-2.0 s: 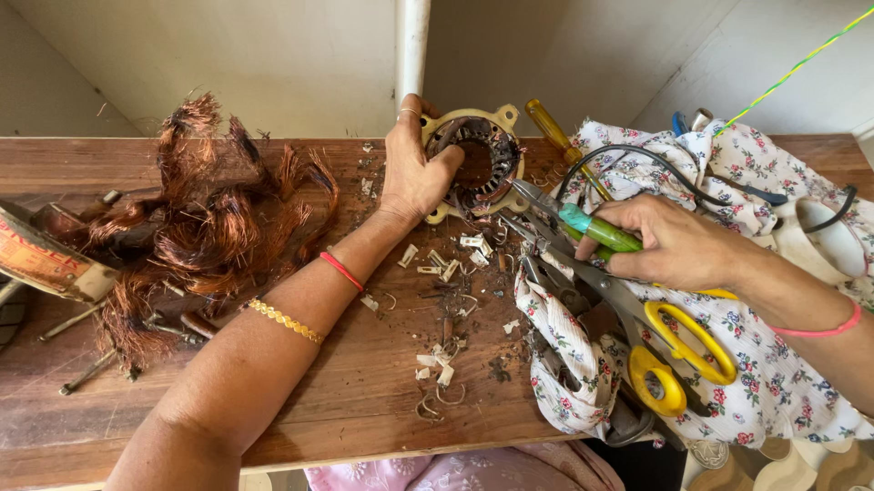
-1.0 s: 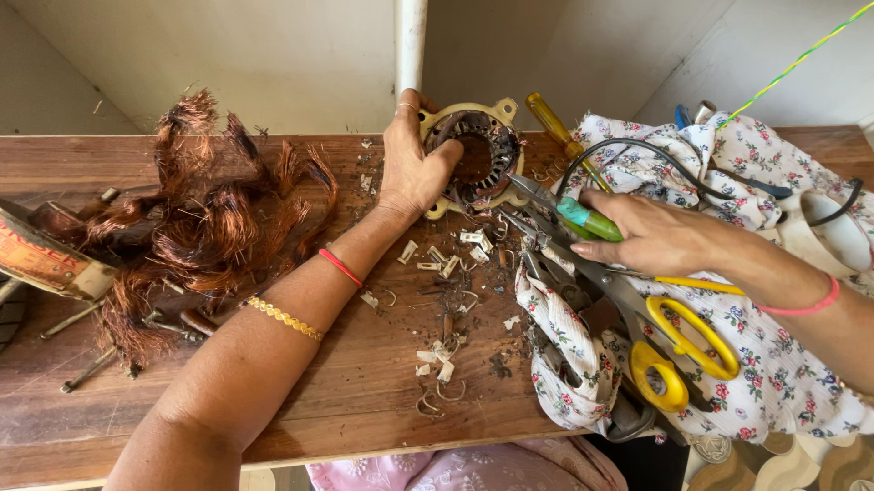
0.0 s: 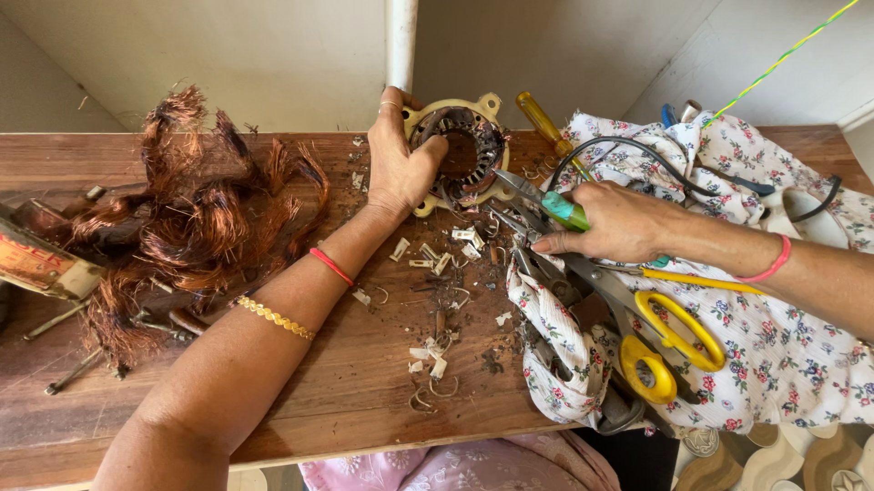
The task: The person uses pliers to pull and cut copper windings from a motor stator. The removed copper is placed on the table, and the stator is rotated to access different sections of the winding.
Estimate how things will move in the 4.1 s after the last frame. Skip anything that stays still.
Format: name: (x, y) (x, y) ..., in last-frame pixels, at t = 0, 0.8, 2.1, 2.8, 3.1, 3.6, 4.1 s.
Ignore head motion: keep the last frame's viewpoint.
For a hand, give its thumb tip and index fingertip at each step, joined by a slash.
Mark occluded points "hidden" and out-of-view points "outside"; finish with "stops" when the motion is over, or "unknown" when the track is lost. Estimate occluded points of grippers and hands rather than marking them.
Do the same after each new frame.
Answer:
right hand: (539, 253)/(593, 239) (566, 250)/(562, 208) (581, 245)/(586, 242) (558, 258)/(576, 234) (554, 263)/(575, 239) (588, 248)/(568, 205) (601, 260)/(579, 243)

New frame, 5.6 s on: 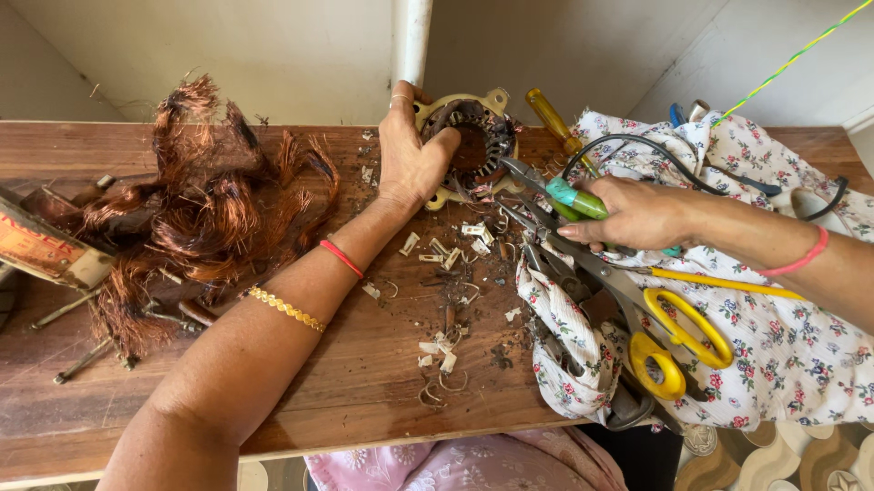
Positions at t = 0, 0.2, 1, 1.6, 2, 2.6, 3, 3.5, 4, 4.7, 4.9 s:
green-handled cutting pliers: (561, 195) (561, 193) (566, 196) (567, 205) (566, 203) (568, 191) (566, 190) (563, 195) (560, 200) (575, 208) (586, 216)
right hand: (561, 238)/(584, 231) (559, 246)/(584, 241) (567, 247)/(607, 242) (613, 256)/(581, 230) (605, 260)/(591, 253) (599, 239)/(601, 237) (580, 228)/(586, 191) (567, 260)/(613, 231) (561, 247)/(590, 232) (601, 250)/(605, 218) (622, 253)/(614, 214)

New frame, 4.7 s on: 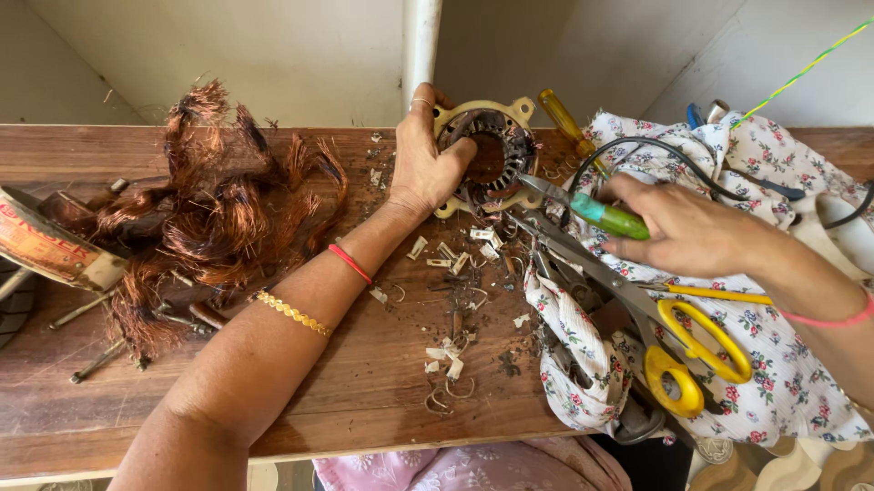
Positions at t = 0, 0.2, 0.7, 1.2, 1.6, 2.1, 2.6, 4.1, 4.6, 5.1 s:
round motor stator with copper windings: (486, 157) (486, 157) (490, 155) (491, 153) (492, 153) (491, 152) (494, 153) (483, 155) (472, 175) (485, 187)
green-handled cutting pliers: (587, 209) (599, 218) (589, 205) (592, 200) (594, 196) (584, 192) (571, 185) (632, 183) (658, 225) (658, 225)
left hand: (461, 144)/(444, 109) (461, 143)/(444, 108) (465, 142)/(447, 105) (474, 139)/(448, 99) (471, 140)/(448, 102) (469, 142)/(448, 102) (473, 141)/(448, 102) (460, 140)/(444, 103) (448, 162)/(444, 125) (462, 145)/(451, 122)
right hand: (614, 252)/(619, 219) (635, 256)/(628, 216) (624, 259)/(618, 247) (636, 251)/(636, 240) (640, 246)/(629, 237) (641, 236)/(633, 235) (613, 232)/(615, 213) (610, 239)/(640, 237) (557, 203)/(566, 130) (499, 218)/(497, 141)

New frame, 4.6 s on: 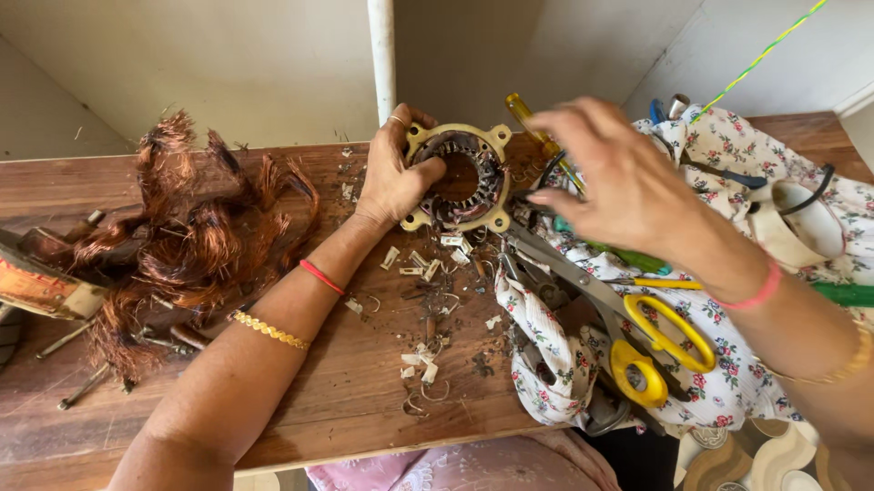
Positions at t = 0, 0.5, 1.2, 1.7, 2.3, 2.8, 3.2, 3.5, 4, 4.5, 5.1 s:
round motor stator with copper windings: (457, 177) (469, 189) (473, 194) (471, 192) (474, 185) (475, 185) (476, 186) (476, 184) (476, 188) (475, 187) (476, 173)
left hand: (432, 166)/(426, 131) (443, 149)/(431, 128) (497, 234)/(472, 216) (498, 220)/(472, 205) (489, 217)/(473, 194) (484, 220)/(485, 190) (493, 218)/(486, 197) (496, 224)/(482, 206) (483, 241)/(468, 209) (477, 237)/(473, 166) (495, 216)/(464, 175)
right hand: (540, 201)/(544, 129) (485, 219)/(477, 144) (500, 196)/(482, 173) (495, 189)/(495, 173) (503, 190)/(499, 135) (499, 188)/(502, 139) (501, 173)/(506, 143) (503, 165)/(510, 147) (499, 168)/(507, 151) (493, 169)/(503, 129) (562, 117)/(517, 126)

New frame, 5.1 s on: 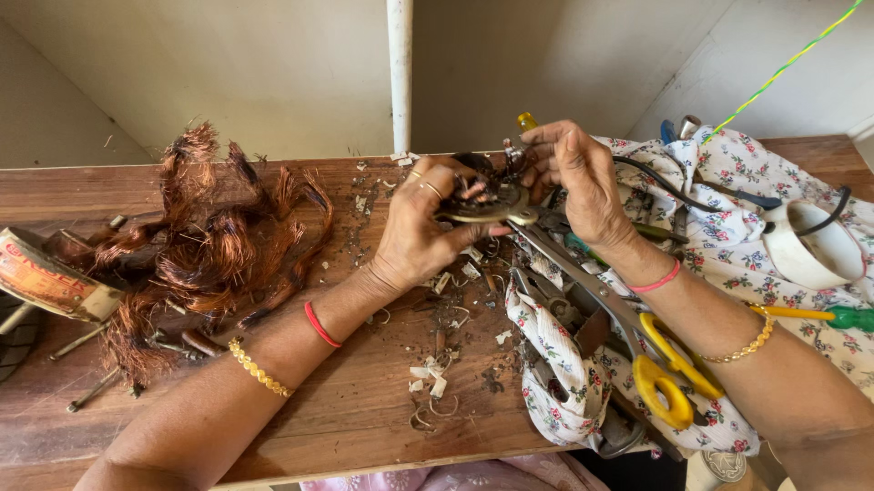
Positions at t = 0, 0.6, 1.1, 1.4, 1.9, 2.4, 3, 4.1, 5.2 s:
round motor stator with copper windings: (486, 191) (470, 184) (472, 180) (468, 180) (471, 191) (477, 194) (474, 203) (488, 179) (471, 170)
green-handled cutting pliers: (621, 243) (621, 243) (621, 243) (621, 243) (621, 243) (621, 243) (621, 243) (592, 257) (592, 252)
large yellow-handled scissors: (627, 316) (627, 316) (649, 323) (722, 275) (701, 246) stops
left hand: (505, 233)/(475, 192) (489, 212)/(458, 188) (485, 203)/(450, 185) (485, 196)/(411, 175) (502, 183)/(474, 162) (445, 139)/(451, 174) (429, 164)/(424, 153) (490, 209)/(469, 146) (486, 164)/(461, 129)
right hand: (573, 137)/(527, 146) (525, 170)/(535, 131) (569, 281)/(565, 229) (662, 219)/(681, 203) (531, 228)/(540, 185) (526, 206)/(528, 185) (626, 257)/(611, 217) (618, 270)/(616, 251) (596, 265)/(601, 250)

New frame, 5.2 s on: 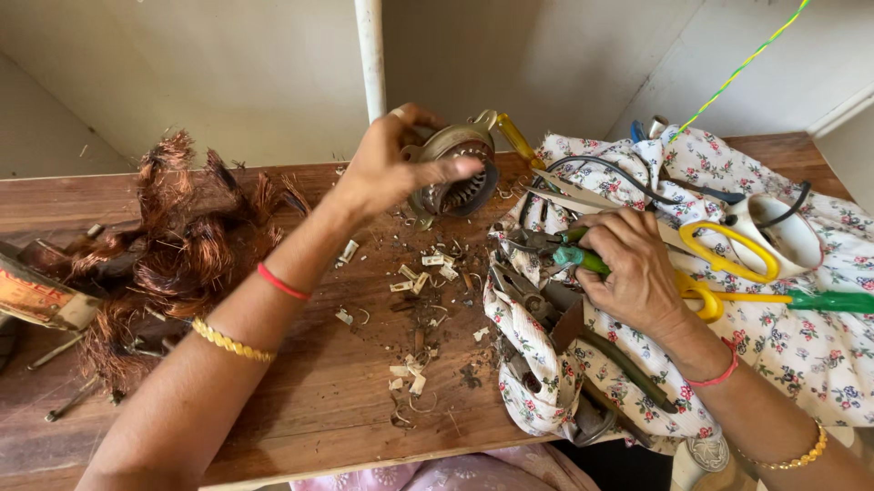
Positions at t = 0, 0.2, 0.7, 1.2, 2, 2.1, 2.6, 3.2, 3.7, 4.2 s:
round motor stator with copper windings: (455, 172) (462, 176) (473, 175) (472, 175) (473, 176) (471, 176) (473, 182) (469, 174) stops
green-handled cutting pliers: (571, 250) (583, 242) (570, 212) (567, 204) (557, 206) (556, 211) (563, 211) (552, 213) (542, 212) (539, 212)
left hand: (469, 166)/(444, 132) (438, 145)/(454, 136) (446, 146)/(475, 135) (447, 148)/(475, 135) (448, 147)/(473, 136) (445, 142)/(471, 133) (443, 134)/(471, 134) (440, 131)/(466, 131) (432, 136)/(455, 140) (435, 142)/(456, 167)
right hand: (581, 263)/(585, 248) (588, 252)/(596, 243) (616, 245)/(607, 214) (611, 244)/(608, 195) (606, 259)/(600, 222) (603, 259)/(598, 233) (619, 258)/(608, 259) (598, 268)/(599, 218) (574, 272)/(588, 224) (575, 278)/(590, 225)

